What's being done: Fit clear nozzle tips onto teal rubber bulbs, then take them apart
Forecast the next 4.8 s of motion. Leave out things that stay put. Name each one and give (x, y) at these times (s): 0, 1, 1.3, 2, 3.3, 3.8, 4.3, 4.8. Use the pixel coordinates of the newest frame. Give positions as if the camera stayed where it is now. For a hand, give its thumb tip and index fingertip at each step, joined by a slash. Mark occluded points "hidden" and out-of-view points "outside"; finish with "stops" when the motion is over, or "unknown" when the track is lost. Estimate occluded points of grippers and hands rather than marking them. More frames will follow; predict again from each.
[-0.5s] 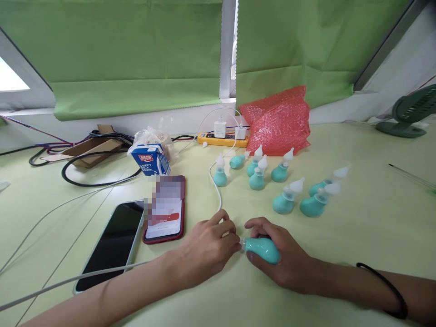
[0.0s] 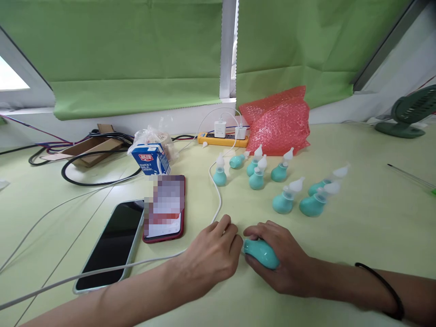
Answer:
teal rubber bulb: (262, 253) (267, 241) (271, 233) (269, 267) (228, 196) stops
teal rubber bulb: (283, 204) (283, 204) (283, 204) (283, 204) (283, 204) (281, 205) (279, 207) (247, 300)
translucent white nozzle tip: (296, 185) (296, 185) (296, 185) (296, 185) (296, 185) (296, 185) (294, 194) (267, 265)
clear plastic connector collar: (243, 240) (245, 235) (248, 219) (244, 265) (239, 240) (239, 241) stops
clear plastic connector collar: (288, 193) (288, 193) (288, 193) (288, 193) (288, 193) (280, 214) (269, 241) (255, 278)
left hand: (232, 246)/(233, 252) (236, 237)/(245, 243) (228, 229)/(237, 232) (260, 279)/(238, 269) (233, 247)/(232, 235) (238, 248)/(232, 235) (251, 273)/(254, 252) (267, 306)/(261, 302)
right hand: (254, 255)/(247, 240) (253, 242)/(254, 236) (256, 233)/(260, 220) (254, 278)/(256, 261) (231, 197)/(230, 188) (243, 205)/(242, 190) (279, 192)/(296, 200) (242, 261)/(269, 286)

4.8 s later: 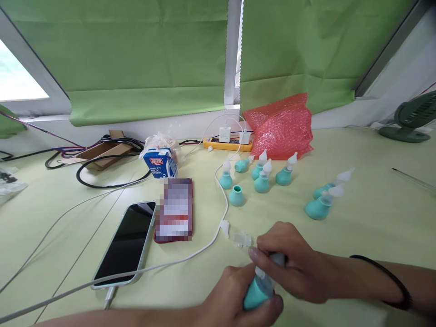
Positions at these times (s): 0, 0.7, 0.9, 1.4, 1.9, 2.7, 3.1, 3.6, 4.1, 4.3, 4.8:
teal rubber bulb: (258, 294) (241, 284) (238, 275) (246, 289) (245, 289) (239, 270) (241, 271) (239, 269) (238, 267) (237, 265) (242, 271)
translucent white nozzle tip: (277, 260) (246, 216) (248, 217) stops
clear plastic connector collar: (264, 274) (248, 248) (248, 247) (258, 263) (269, 280) (254, 250) (254, 249) (255, 247) (252, 248) (251, 246) (261, 252)
left hand: (277, 300)/(271, 297) (253, 252)/(249, 262) (259, 257)/(247, 259) (262, 290)/(254, 276) (259, 290)/(252, 280) (252, 265)/(245, 257) (251, 271)/(246, 259) (250, 264)/(243, 255) (250, 263)/(244, 256) (249, 261)/(243, 255) (256, 275)/(247, 253)
right hand: (253, 256)/(279, 279) (239, 214)/(241, 215) (246, 221)/(243, 220) (276, 280)/(270, 283) (274, 282)/(270, 284) (268, 247)/(275, 261) (269, 248)/(275, 261) (267, 239)/(270, 251) (263, 249)/(266, 257) (264, 242)/(270, 254) (242, 221)/(244, 228)

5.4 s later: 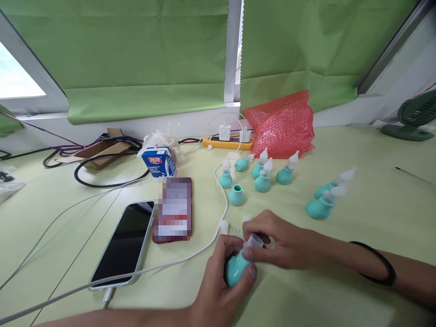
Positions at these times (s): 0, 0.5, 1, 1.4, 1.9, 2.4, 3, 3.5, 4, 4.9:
teal rubber bulb: (236, 270) (254, 303) (252, 295) (239, 241) (242, 254) (257, 199) (253, 194) stops
teal rubber bulb: (319, 209) (319, 209) (319, 209) (319, 209) (319, 209) (319, 209) (319, 209) (319, 209) (299, 237) (237, 273)
translucent white nozzle tip: (339, 191) (339, 191) (339, 191) (339, 191) (339, 191) (339, 191) (339, 191) (339, 191) (328, 222) (277, 213)
clear plastic connector collar: (253, 244) (271, 280) (262, 211) (261, 210) (259, 212) (258, 215) (258, 215) (258, 215) (258, 215) hidden
clear plastic connector collar: (329, 198) (329, 198) (329, 198) (329, 198) (329, 198) (329, 198) (329, 198) (329, 198) (312, 227) (259, 252)
left hand: (252, 263)/(247, 253) (275, 316)/(271, 306) (272, 311)/(270, 287) (242, 242)/(246, 231) (247, 258)/(233, 236) (247, 283)/(250, 279) (255, 287)/(252, 277) (255, 286)/(253, 276) (266, 302)/(264, 266) (250, 275)/(254, 255)
right hand: (243, 249)/(255, 251) (258, 302)/(282, 293) (248, 214)/(273, 219) (252, 215)/(270, 216) (255, 270)/(246, 245) (262, 196)/(275, 202) (258, 188)/(268, 187) unknown

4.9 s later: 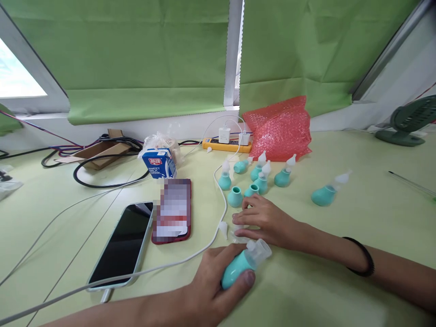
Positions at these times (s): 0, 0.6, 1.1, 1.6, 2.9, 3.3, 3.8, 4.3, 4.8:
teal rubber bulb: (236, 272) (228, 256) (232, 272) (230, 270) (234, 272) (235, 276) (234, 274) (233, 271) (234, 276)
translucent white nozzle tip: (275, 214) (245, 209) stops
clear plastic connector collar: (258, 252) (244, 241) (241, 240) (232, 237) (229, 237) (233, 239) (231, 237) stops
left hand: (248, 274)/(253, 255) (246, 257)/(237, 247) (248, 252)/(243, 260) (243, 247)/(231, 249) (246, 252)/(231, 251) (248, 256)/(230, 256) unknown
right hand: (237, 234)/(233, 227) (251, 252)/(243, 244) (253, 253)/(242, 248) (245, 238)/(242, 239) (243, 241)/(241, 244) (249, 247)/(250, 250) (248, 253)/(250, 251) (246, 253)/(250, 252) (249, 242)/(242, 244)

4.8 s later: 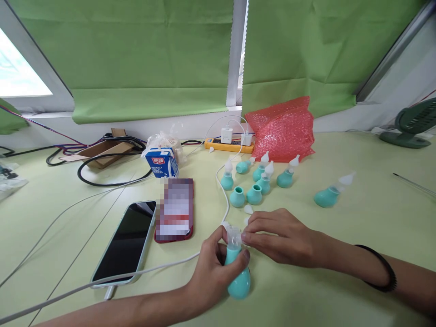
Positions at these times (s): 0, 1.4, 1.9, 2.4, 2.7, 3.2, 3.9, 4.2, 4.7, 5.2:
teal rubber bulb: (238, 275) (239, 277) (241, 280) (235, 265) (231, 257) (244, 280) (252, 282) (249, 268) (249, 261) (286, 197)
clear plastic connector collar: (234, 237) (233, 236) (233, 238) (239, 234) (243, 232) (259, 266) (247, 212) (243, 209) stops
right hand: (253, 241)/(247, 244) (255, 243)/(244, 243) (259, 238)/(248, 238) (245, 217)/(242, 220) (249, 221)/(244, 219) (243, 253)/(272, 266) (240, 216)/(249, 211) (238, 215)/(239, 205) (254, 273)/(255, 265) (282, 195)/(284, 196)

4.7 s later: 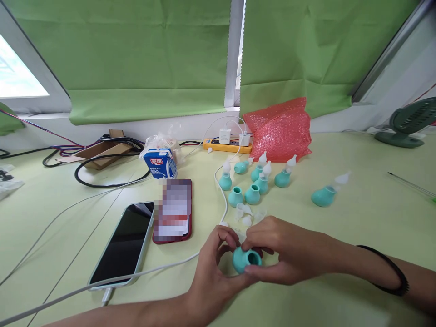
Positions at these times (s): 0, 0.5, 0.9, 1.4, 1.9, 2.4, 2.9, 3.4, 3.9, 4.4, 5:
teal rubber bulb: (246, 260) (282, 197) (270, 196) (270, 196) (270, 196) (270, 196) (270, 196) (270, 196) (270, 196) (270, 196) hidden
teal rubber bulb: (262, 185) (262, 185) (262, 183) (265, 174) (241, 280) (230, 267) (238, 273) (240, 281) (245, 279) (244, 282) (244, 277)
translucent white nozzle tip: (267, 169) (267, 169) (267, 168) (281, 160) (260, 250) (255, 217) (258, 230) hidden hidden hidden (260, 231)
left hand: (256, 274)/(235, 249) (243, 263)/(239, 242) (240, 266)/(242, 245) (240, 268)/(243, 253) (255, 286)/(256, 251) (240, 250)/(246, 261) (242, 247)/(235, 246) (242, 248)/(243, 248) (240, 246)/(240, 251) (242, 246)/(240, 254) (239, 245)/(239, 253)
right hand: (251, 272)/(252, 265) (279, 195)/(281, 196) (270, 175)/(273, 171) (281, 159)/(289, 168) (260, 246)/(263, 258) (251, 217)/(265, 230) (258, 225)/(263, 231) (250, 248)/(242, 247) (248, 248)/(243, 249) (252, 247)/(246, 250) (256, 216)/(255, 220)

